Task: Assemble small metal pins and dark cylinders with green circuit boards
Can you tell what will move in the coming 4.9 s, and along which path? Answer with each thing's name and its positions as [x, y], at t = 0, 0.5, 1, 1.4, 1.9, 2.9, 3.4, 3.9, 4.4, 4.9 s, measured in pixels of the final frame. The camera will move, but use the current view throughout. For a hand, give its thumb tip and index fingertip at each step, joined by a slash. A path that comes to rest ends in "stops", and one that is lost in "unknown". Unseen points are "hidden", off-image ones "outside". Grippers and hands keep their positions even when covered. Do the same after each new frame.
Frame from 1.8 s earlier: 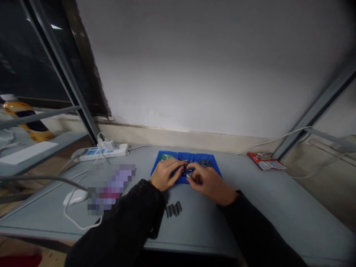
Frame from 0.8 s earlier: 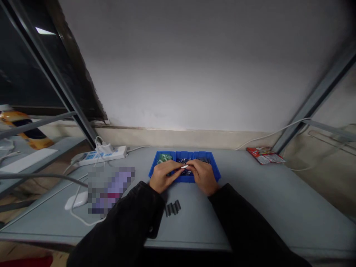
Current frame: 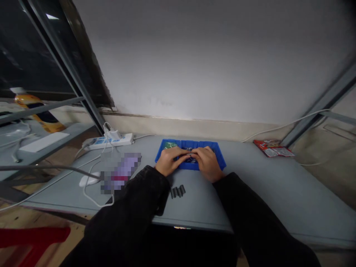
dark metal cylinder: [190, 154] [189, 153] [189, 154] [189, 155] [214, 140] hidden hidden hidden hidden hidden
dark metal cylinder: hidden hidden hidden hidden hidden [178, 186] [190, 153] stops
left hand: [188, 158]/[191, 153] [188, 157]/[190, 153] [188, 157]/[190, 153] [189, 158]/[190, 154] [178, 149]/[181, 146] [157, 135]/[158, 132] [183, 155]/[189, 149] [186, 157]/[189, 152] stops
right hand: [192, 155]/[190, 154] [192, 156]/[189, 151] [191, 156]/[189, 154] [192, 155]/[190, 156] [216, 140]/[216, 138] [174, 191]/[174, 189] [192, 157]/[189, 149] [193, 155]/[189, 152] [190, 154]/[185, 152] [192, 154]/[188, 153]

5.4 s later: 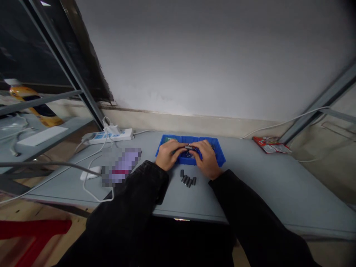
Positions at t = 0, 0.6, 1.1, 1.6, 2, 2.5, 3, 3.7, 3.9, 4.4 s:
dark metal cylinder: [188, 147] [190, 147] [189, 150] [190, 149] [190, 149] [190, 148] [203, 138] hidden hidden hidden
right hand: [191, 151]/[189, 148] [193, 150]/[190, 149] [192, 150]/[191, 153] [192, 150]/[191, 153] [192, 150]/[191, 150] [191, 151]/[190, 149] [206, 140]/[205, 139] [202, 146]/[199, 146] [179, 175]/[182, 176] [178, 176]/[180, 173]

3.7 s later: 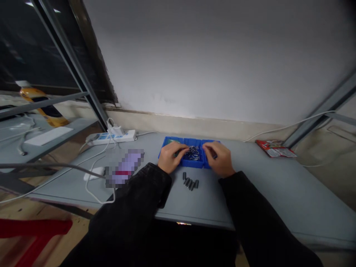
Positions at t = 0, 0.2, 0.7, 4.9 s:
left hand: [189, 150]/[189, 149] [188, 150]/[189, 149] [188, 150]/[189, 149] [190, 158]/[190, 158]
right hand: [205, 148]/[202, 148] [182, 177]/[185, 178] [181, 178]/[182, 176] [208, 146]/[209, 146]

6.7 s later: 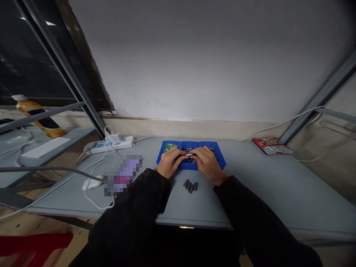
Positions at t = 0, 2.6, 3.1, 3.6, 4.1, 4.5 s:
dark metal cylinder: [186, 183] hidden [189, 157] stops
left hand: [187, 157]/[187, 156] [192, 167]/[193, 162] [187, 158]/[185, 152] [189, 160]/[183, 158] [187, 159]/[187, 155] [186, 157]/[186, 155]
right hand: [192, 156]/[188, 155] [226, 156]/[213, 158] [191, 159]/[190, 161] [187, 163]/[188, 158] [192, 156]/[189, 158] [192, 157]/[188, 155]

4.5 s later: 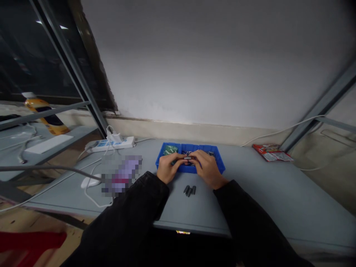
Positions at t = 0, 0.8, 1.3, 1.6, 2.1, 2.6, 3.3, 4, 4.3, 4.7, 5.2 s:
dark metal cylinder: [187, 158] [189, 158] [212, 145] [212, 152] hidden hidden hidden hidden hidden hidden hidden
dark metal cylinder: [187, 189] [187, 189] [187, 189] [187, 189] [187, 188] [191, 150] [190, 156] stops
left hand: [186, 160]/[186, 157] [187, 160]/[187, 157] [191, 172]/[194, 170] [189, 186]/[189, 179] [186, 196]/[187, 186] [191, 156]/[190, 149] [190, 159]/[188, 156] [189, 158]/[190, 154] stops
right hand: [192, 159]/[188, 157] [192, 159]/[189, 158] [214, 146]/[213, 145] [215, 149]/[211, 148] [208, 147]/[207, 149] [191, 161]/[192, 163] [192, 159]/[189, 160] [197, 155]/[193, 155] [196, 156]/[194, 159] [195, 157]/[191, 155] [194, 158]/[192, 152]

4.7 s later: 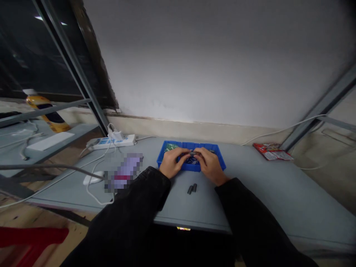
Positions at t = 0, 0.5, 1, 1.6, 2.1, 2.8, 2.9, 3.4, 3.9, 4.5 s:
right hand: [196, 155]/[192, 153] [195, 156]/[193, 150] [196, 155]/[194, 158] [197, 156]/[193, 153] [196, 155]/[195, 160] [195, 156]/[192, 156] stops

